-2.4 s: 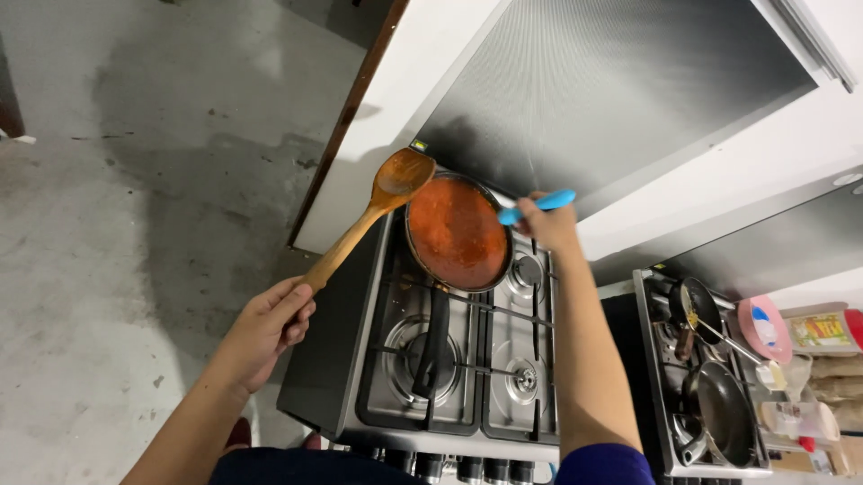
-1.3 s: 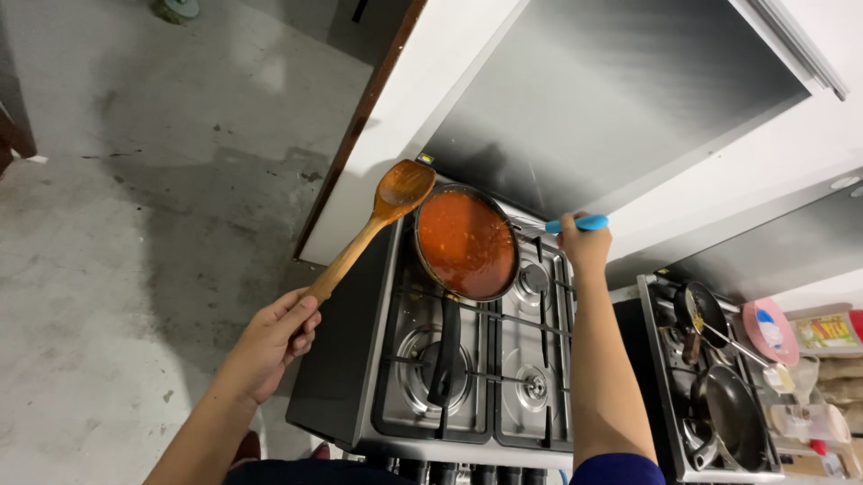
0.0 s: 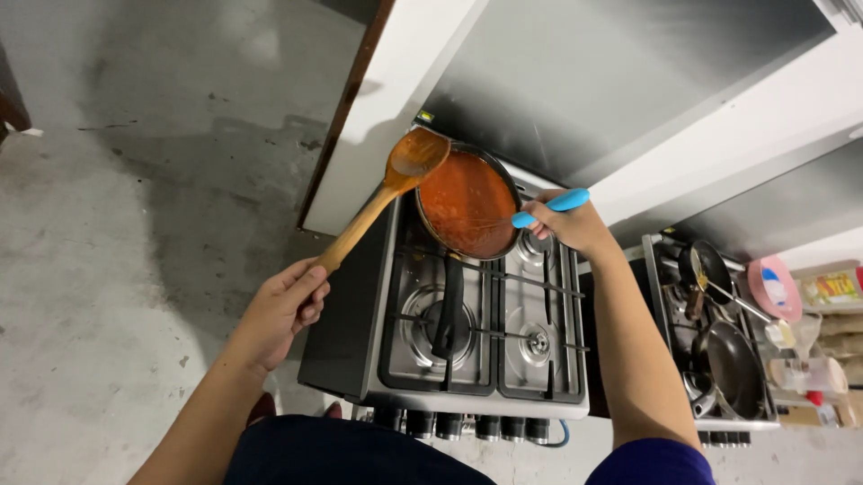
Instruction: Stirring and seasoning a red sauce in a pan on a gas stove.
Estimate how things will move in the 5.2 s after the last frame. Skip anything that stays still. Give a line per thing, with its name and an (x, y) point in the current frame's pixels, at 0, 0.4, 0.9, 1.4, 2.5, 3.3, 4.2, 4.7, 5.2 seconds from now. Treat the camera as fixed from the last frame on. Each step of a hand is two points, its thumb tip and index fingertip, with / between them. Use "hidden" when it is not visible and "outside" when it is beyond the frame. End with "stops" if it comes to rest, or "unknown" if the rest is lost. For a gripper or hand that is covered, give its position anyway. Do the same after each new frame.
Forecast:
wooden spoon: (380, 199) (370, 199) (362, 202) (362, 205) (363, 204) (373, 204) (363, 204) (369, 206) (378, 208)
blue-handled wire whisk: (520, 220) (545, 224) (544, 197) (517, 177) (520, 203) (506, 226) (499, 228) (498, 221) (512, 247)
right hand: (530, 204)/(526, 211) (554, 216)/(557, 223) (554, 193)/(554, 191) (529, 171)/(524, 169) (527, 193)/(528, 200) (513, 226)/(513, 229) (510, 227)/(505, 237) (508, 218)/(509, 222) (525, 245)/(519, 245)

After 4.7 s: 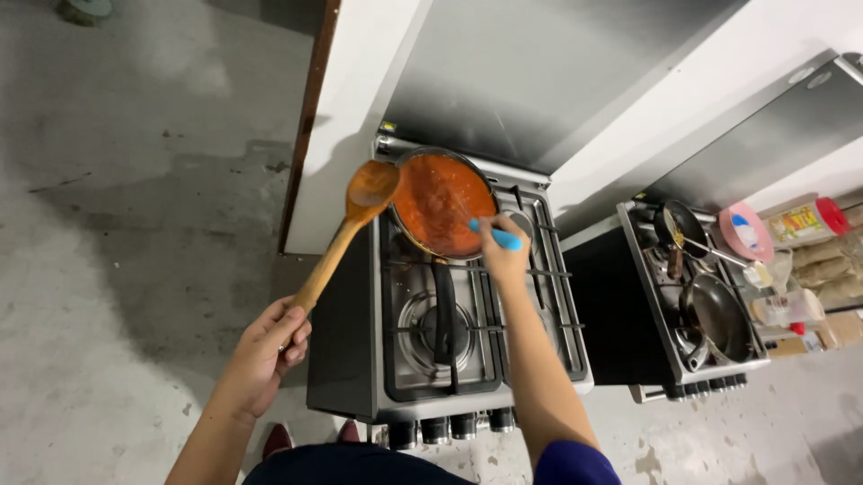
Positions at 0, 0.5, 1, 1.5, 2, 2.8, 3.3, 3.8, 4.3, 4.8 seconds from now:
wooden spoon: (345, 234) (354, 235) (358, 234) (363, 228) (389, 238) (413, 264) (407, 263) (419, 255) (421, 253) (423, 262)
blue-handled wire whisk: (475, 225) (493, 248) (511, 254) (497, 229) (486, 225) (519, 255) (544, 235) (558, 240) (549, 221) (530, 214)
left hand: (297, 307)/(313, 301) (302, 307)/(316, 302) (304, 308)/(320, 300) (313, 303)/(326, 293) (345, 315)/(353, 303) (379, 341)/(383, 335) (379, 340)/(381, 336) (392, 331)/(393, 326) (400, 331)/(402, 323) (401, 337)/(400, 329)
right hand: (484, 221)/(485, 224) (505, 243)/(499, 244) (521, 246)/(516, 255) (504, 231)/(504, 230) (493, 229)/(495, 224) (517, 273)/(522, 251) (544, 240)/(550, 239) (561, 234)/(561, 235) (558, 214)/(556, 218) (535, 206)/(534, 204)

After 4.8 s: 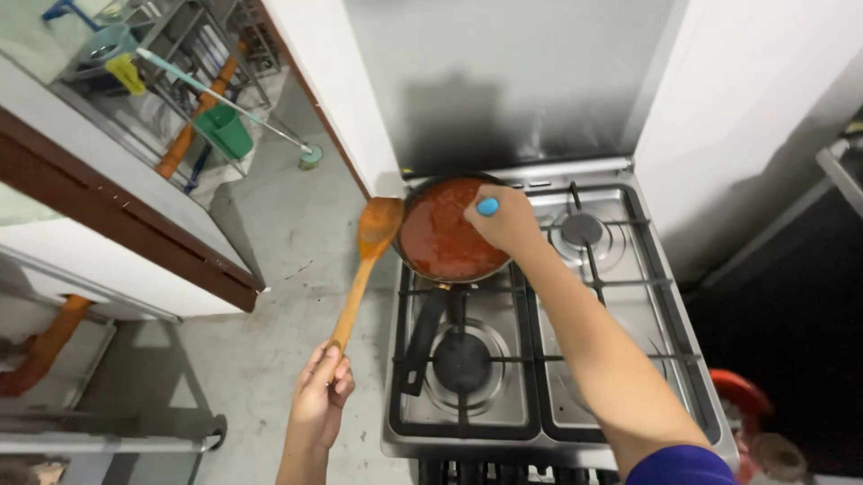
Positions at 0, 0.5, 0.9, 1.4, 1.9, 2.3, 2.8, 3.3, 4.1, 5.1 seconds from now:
wooden spoon: (361, 278) (321, 283) (309, 287) (313, 276) (317, 271) (307, 263) (305, 265) (304, 264) (290, 271) (336, 306)
blue-handled wire whisk: (475, 212) (473, 193) (482, 194) (472, 214) (461, 247) (430, 247) (429, 251) (415, 268) (426, 257) (460, 259)
left hand: (332, 350)/(340, 344) (290, 368)/(300, 356) (279, 369)/(290, 360) (276, 351)/(290, 342) (272, 336)/(291, 331) (261, 324)/(280, 319) (261, 323)/(275, 314) (257, 317)/(274, 312) (244, 328)/(259, 320) (294, 354)/(306, 336)
right hand: (473, 201)/(480, 200) (463, 173)/(474, 176) (472, 177)/(486, 180) (479, 200)/(489, 199) (468, 238)/(477, 236) (433, 242)/(443, 238) (433, 253)/(442, 250) (424, 264)/(432, 267) (432, 258)/(437, 256) (474, 255)/(479, 259)

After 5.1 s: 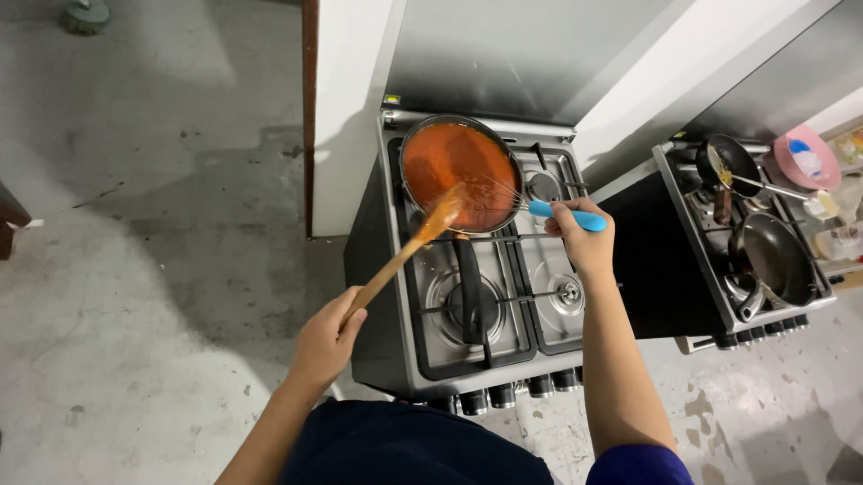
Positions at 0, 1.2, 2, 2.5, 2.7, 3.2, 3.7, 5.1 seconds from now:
wooden spoon: (405, 253) (362, 217) (359, 201) (363, 197) (363, 195) (369, 205) (372, 207) (361, 200)
blue-handled wire whisk: (534, 206) (529, 216) (529, 216) (518, 225) (487, 206) (519, 197) (506, 184) (531, 134)
left hand: (365, 310)/(363, 287) (323, 279)/(318, 261) (323, 266)/(317, 250) (329, 262)/(321, 246) (328, 262)/(326, 247) (327, 270)/(328, 255) (332, 272)/(333, 256) (314, 266)/(315, 253)
right hand: (559, 205)/(554, 207) (550, 218)/(544, 218) (551, 222)/(546, 219) (538, 229)/(535, 225) (500, 214)/(502, 208) (517, 198)/(520, 194) (522, 187)/(524, 182) (542, 130)/(545, 132)

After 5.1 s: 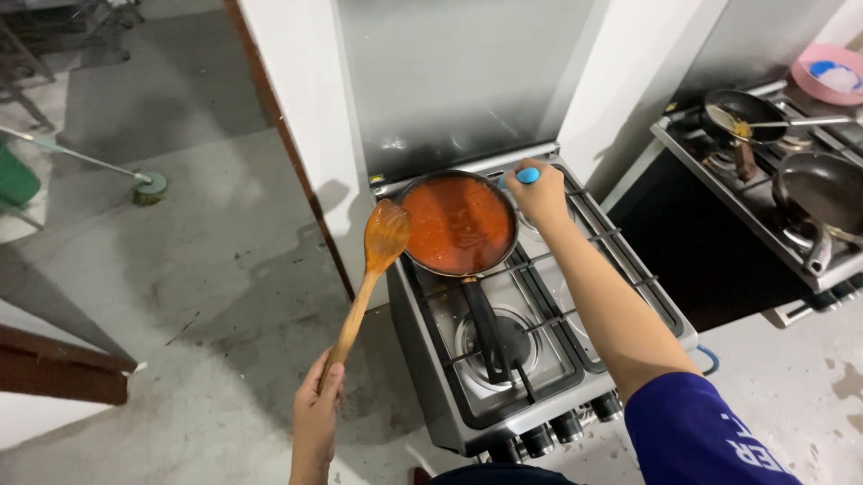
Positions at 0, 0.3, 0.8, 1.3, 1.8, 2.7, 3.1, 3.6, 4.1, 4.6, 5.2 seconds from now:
wooden spoon: (365, 290) (360, 294) (360, 300) (364, 293) (360, 296) (360, 304) (363, 301) (368, 298) (373, 300) (376, 300) (415, 295)
blue-handled wire whisk: (502, 182) (487, 174) (449, 192) (465, 244) (530, 230) (485, 188) (457, 210) (469, 219) (480, 231) (509, 219) (527, 240)
left hand: (336, 364)/(337, 350) (334, 372)/(336, 355) (333, 380)/(335, 361) (335, 377)/(336, 358) (332, 377)/(334, 358) (333, 386)/(333, 367) (334, 379)/(337, 360) (337, 379)/(340, 359) (340, 382)/(344, 362) (348, 382)/(348, 364) (402, 366)/(395, 349)
right hand: (510, 175)/(514, 176) (494, 164)/(499, 163) (454, 180)/(458, 181) (467, 236)/(469, 231) (540, 230)/(533, 221) (498, 189)/(494, 181) (470, 204)/(464, 198) (476, 225)/(477, 217) (490, 236)/(486, 223) (516, 223)/(513, 218) (539, 250)/(533, 239)

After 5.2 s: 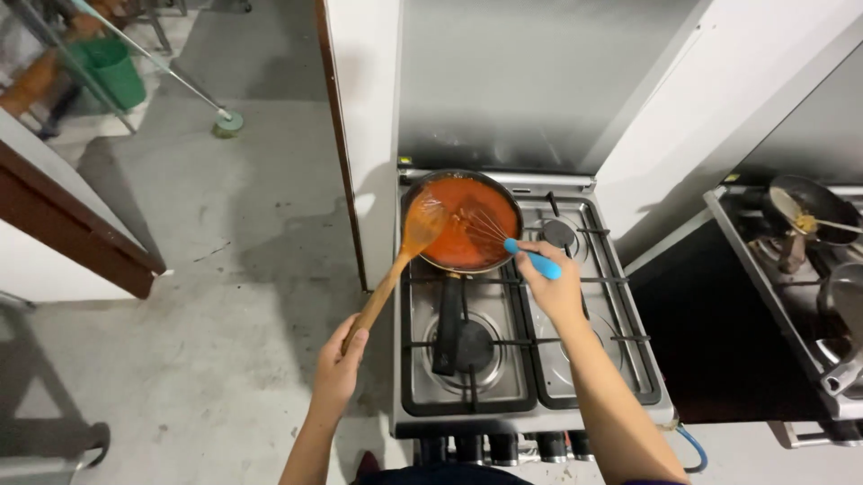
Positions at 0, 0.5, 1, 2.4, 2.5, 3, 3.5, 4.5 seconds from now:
wooden spoon: (395, 272) (395, 257) (402, 267) (414, 263) (415, 262) (412, 265) (418, 266) (370, 277)
blue-handled wire whisk: (510, 245) (518, 240) (508, 245) (519, 242) (509, 245) (495, 249) (486, 252) (502, 205)
left hand: (363, 331)/(364, 317) (360, 337)/(382, 325) (359, 341)/(387, 348) (394, 313)/(396, 342) (394, 316)/(396, 342) (389, 312)/(394, 339) (396, 309)/(399, 335) (364, 362)/(368, 392)
right hand: (518, 257)/(517, 247) (525, 258)/(523, 244) (517, 259)/(515, 246) (537, 262)/(535, 249) (526, 269)/(526, 253) (505, 281)/(502, 266) (497, 292)/(492, 271) (509, 195)/(510, 199)

